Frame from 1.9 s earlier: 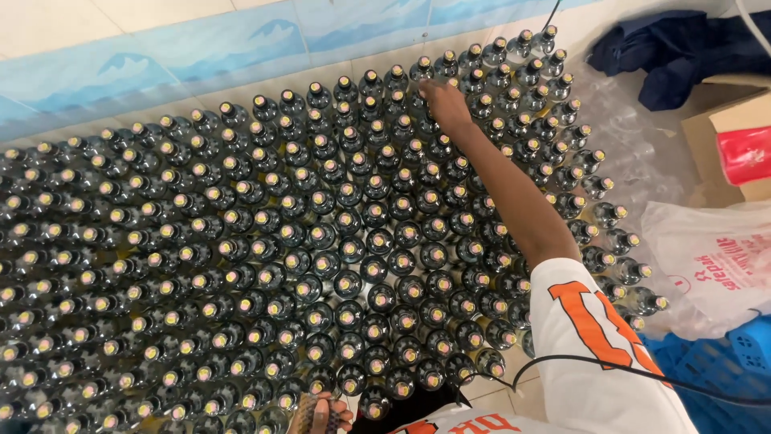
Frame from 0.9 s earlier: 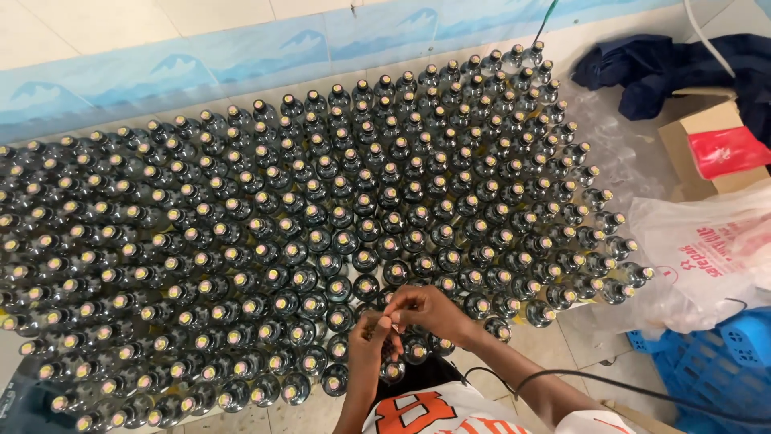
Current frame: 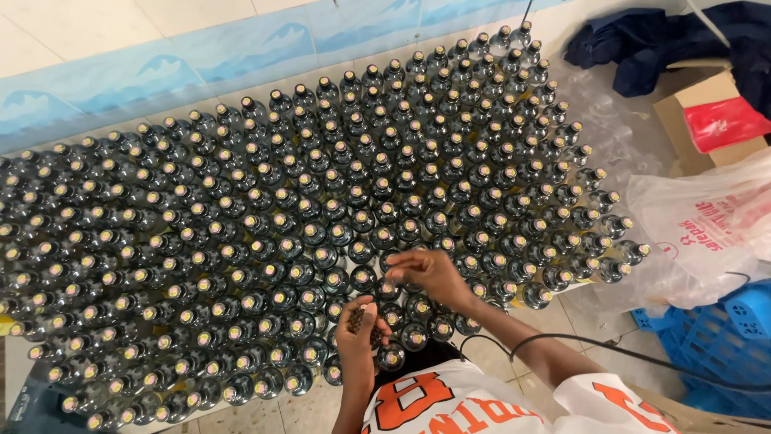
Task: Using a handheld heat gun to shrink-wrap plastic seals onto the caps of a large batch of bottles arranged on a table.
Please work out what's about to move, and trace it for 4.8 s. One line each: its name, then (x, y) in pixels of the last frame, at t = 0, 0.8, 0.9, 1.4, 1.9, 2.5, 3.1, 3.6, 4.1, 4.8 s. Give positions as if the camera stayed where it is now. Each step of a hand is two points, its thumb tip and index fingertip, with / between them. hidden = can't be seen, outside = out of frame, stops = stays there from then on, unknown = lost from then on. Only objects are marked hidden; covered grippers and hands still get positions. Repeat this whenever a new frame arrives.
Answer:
stack of patterned plastic seals: (363, 324) (345, 338) (346, 338) (348, 342) (350, 326) (372, 301) (342, 341) (328, 347) (327, 352) (329, 353)
clear plastic shrink seal: (388, 272) (442, 110) (441, 111) (440, 116) hidden hidden hidden hidden hidden hidden
clear plastic shrink seal: hidden hidden hidden hidden hidden (376, 282) (424, 114) (435, 93) (428, 82) (426, 90)
left hand: (372, 307)/(373, 302) (343, 326)/(340, 317) (345, 324)/(343, 316) (347, 328)/(345, 320) (348, 319)/(350, 305) (373, 283)/(379, 287) (336, 327)/(338, 322) (319, 333)/(324, 330) (318, 339)/(322, 336) (319, 339)/(322, 339)
right hand: (394, 268)/(389, 258) (447, 101)/(438, 101) (444, 104)/(437, 104) (437, 124)/(440, 114) (436, 128)/(433, 103) (377, 285)/(376, 266) (430, 110)/(430, 105) (440, 82)/(440, 77) (444, 81)/(427, 72) (431, 85)/(426, 87)

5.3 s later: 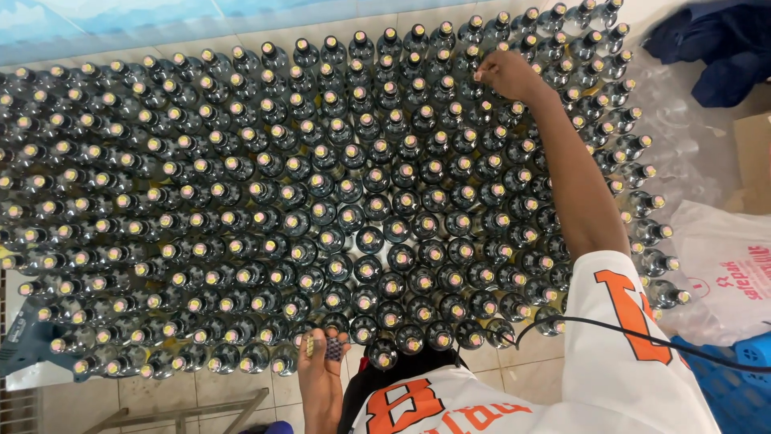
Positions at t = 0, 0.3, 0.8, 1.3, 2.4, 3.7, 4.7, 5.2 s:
stack of patterned plastic seals: (324, 347) (327, 347) (335, 349) (365, 325) outside outside outside (234, 379)
clear plastic shrink seal: hidden hidden hidden hidden outside (374, 379) (352, 293) (418, 86)
left hand: (317, 333)/(319, 331) (321, 332)/(324, 330) (328, 334)/(329, 329) (346, 316)/(361, 300) outside outside/(283, 416) outside/(231, 425) (228, 366)/(235, 359)
right hand: (475, 71)/(479, 77) (478, 82)/(481, 81) (480, 87)/(471, 66) (422, 224)/(415, 207) outside (378, 382)/(384, 358) (358, 296)/(360, 283) (427, 84)/(419, 73)

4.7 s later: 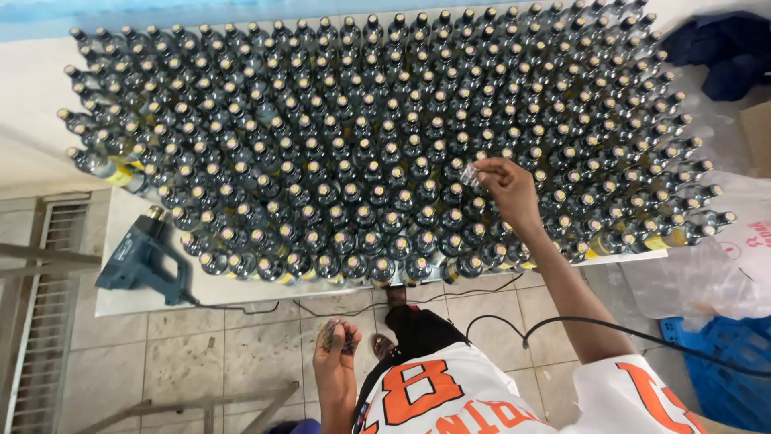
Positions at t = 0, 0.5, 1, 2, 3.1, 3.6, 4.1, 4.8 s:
stack of patterned plastic seals: (339, 340) (328, 295) (322, 287) (332, 268) (380, 189) (359, 205) (329, 248) (328, 252)
clear plastic shrink seal: (471, 175) (506, 39) (496, 7) (496, 14) hidden hidden hidden hidden
clear plastic shrink seal: hidden hidden hidden hidden (394, 170) (433, 83) (469, 9) (471, 17)
left hand: (338, 330)/(337, 322) (325, 280)/(326, 281) (321, 274)/(324, 276) (331, 256)/(331, 259) (387, 177)/(388, 184) (365, 191)/(365, 197) (327, 232)/(329, 240) (325, 236)/(328, 244)
right hand: (479, 174)/(478, 166) (514, 36)/(509, 27) (505, 4)/outside (499, 19)/(500, 1) (396, 169)/(392, 161) (435, 81)/(434, 72) outside (480, 11)/(464, 0)

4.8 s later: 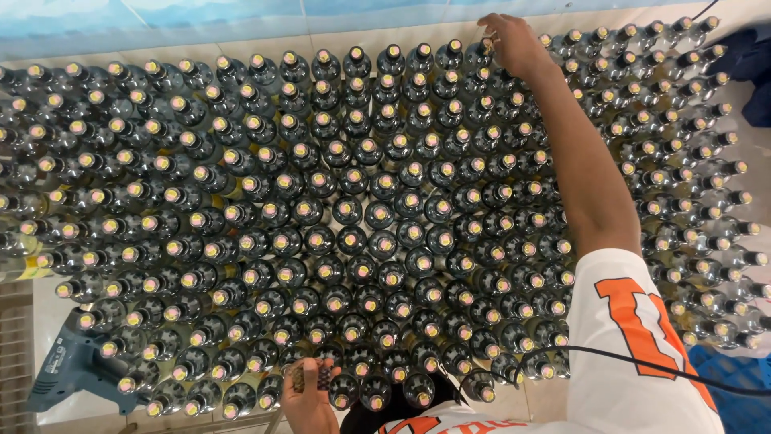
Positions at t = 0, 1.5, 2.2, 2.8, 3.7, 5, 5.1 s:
stack of patterned plastic seals: (312, 377) (322, 364) (368, 369) (342, 379) (315, 389) (314, 396) (316, 395)
clear plastic shrink seal: hidden hidden (383, 354) (424, 191) (457, 45) stops
left hand: (307, 358)/(311, 361) (320, 348)/(321, 345) (370, 353)/(371, 351) (344, 369)/(338, 353) (308, 382)/(304, 369) (312, 390)/(305, 376) (314, 393)/(304, 374)
right hand: (501, 38)/(480, 21) (453, 95)/(446, 79) (386, 354)/(380, 323) (427, 178)/(429, 164) (455, 46)/(452, 39) (453, 58)/(446, 32) (455, 56)/(447, 35)

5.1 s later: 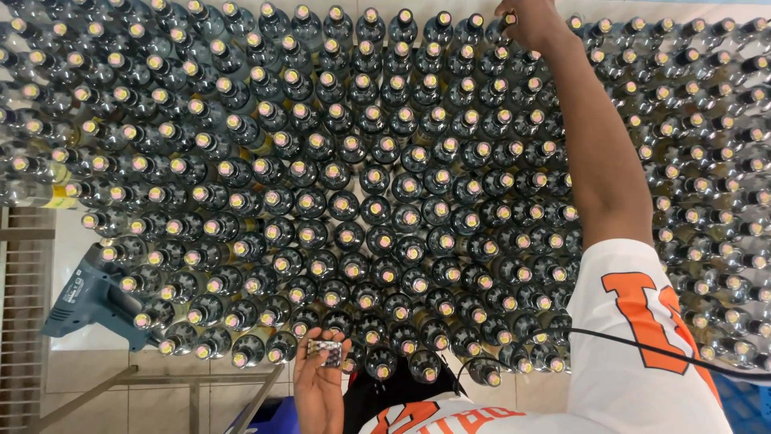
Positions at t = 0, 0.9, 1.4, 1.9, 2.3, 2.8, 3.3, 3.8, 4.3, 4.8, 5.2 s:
stack of patterned plastic seals: (325, 352) (353, 339) (359, 347) (316, 352) (300, 351) (305, 349) (316, 340) (339, 323) (341, 336) (305, 346) (301, 341)
clear plastic shrink seal: hidden (362, 331) (373, 329) (463, 59) (475, 7) (475, 24) (465, 27) hidden hidden hidden hidden
clear plastic shrink seal: hidden hidden hidden hidden hidden hidden hidden (352, 315) (367, 304) (430, 14) (438, 5)
left hand: (324, 350)/(316, 331) (351, 330)/(358, 315) (359, 341)/(361, 325) (310, 340)/(310, 329) (291, 340)/(293, 333) (297, 337)/(297, 329) (306, 337)/(310, 319) (338, 317)/(342, 302) (339, 331)/(339, 321) (297, 339)/(299, 329) (292, 334)/(297, 326)
right hand: (504, 32)/(499, 9) (362, 335)/(359, 306) (368, 335)/(371, 314) (464, 48)/(470, 43) outside/(470, 3) (472, 23)/(471, 18) (456, 39)/outside (350, 333)/(348, 297) (373, 298)/(372, 279) (436, 2)/outside outside

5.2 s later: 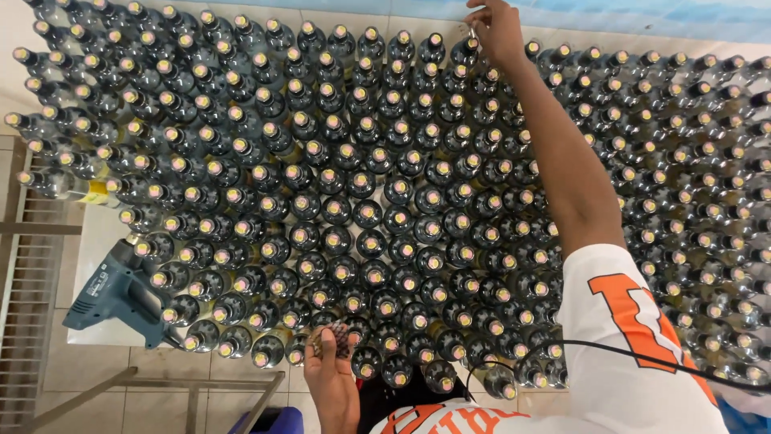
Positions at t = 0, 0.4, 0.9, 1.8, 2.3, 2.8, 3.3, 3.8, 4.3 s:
stack of patterned plastic seals: (330, 341) (327, 344) (330, 348) (296, 390) (224, 416) (220, 357) (229, 328) (235, 319) (230, 323)
clear plastic shrink seal: hidden hidden hidden (310, 383) (243, 406) (324, 273) (431, 25) (444, 19) (435, 34)
left hand: (323, 333)/(326, 327) (321, 337)/(320, 332) (323, 341)/(322, 335) (297, 382)/(303, 372) (223, 411)/(237, 393) (215, 347)/(226, 336) (217, 319)/(222, 317) (227, 309)/(230, 307) (220, 313)/(226, 312)
right hand: (474, 19)/(469, 5) (474, 42)/(466, 32) (475, 53)/(465, 31) (306, 389)/(307, 374) (240, 418)/(256, 379) (324, 276)/(336, 251) (435, 19)/(431, 9) (452, 17)/(453, 0) (432, 30)/(439, 24)

